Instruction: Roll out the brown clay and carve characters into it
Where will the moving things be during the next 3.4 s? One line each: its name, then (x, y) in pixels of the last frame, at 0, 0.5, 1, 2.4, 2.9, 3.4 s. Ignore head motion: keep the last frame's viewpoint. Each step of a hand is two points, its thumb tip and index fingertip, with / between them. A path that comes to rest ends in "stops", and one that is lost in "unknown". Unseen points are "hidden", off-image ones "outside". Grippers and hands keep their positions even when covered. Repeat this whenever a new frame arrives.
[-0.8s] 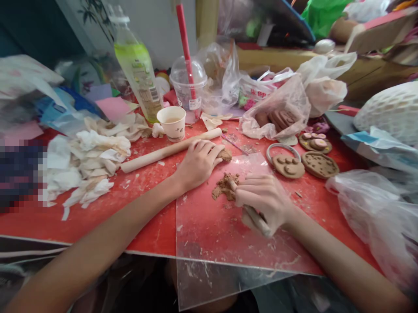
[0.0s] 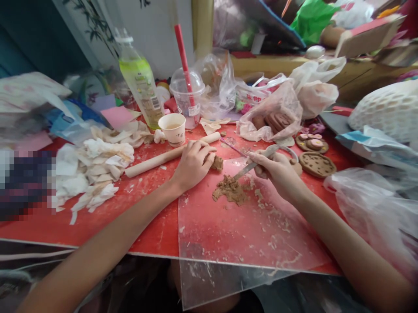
grey clay sculpting knife: (255, 163) (264, 163) (261, 164) (284, 160) (270, 159) (258, 164)
left hand: (213, 153)/(216, 152) (216, 173)/(229, 181) (223, 175)/(228, 182) (220, 162)/(222, 156) stops
right hand: (248, 153)/(255, 168) (259, 146)/(270, 161) (260, 145)/(266, 163) (283, 140)/(286, 156) (268, 142)/(269, 156) (255, 152)/(257, 165)

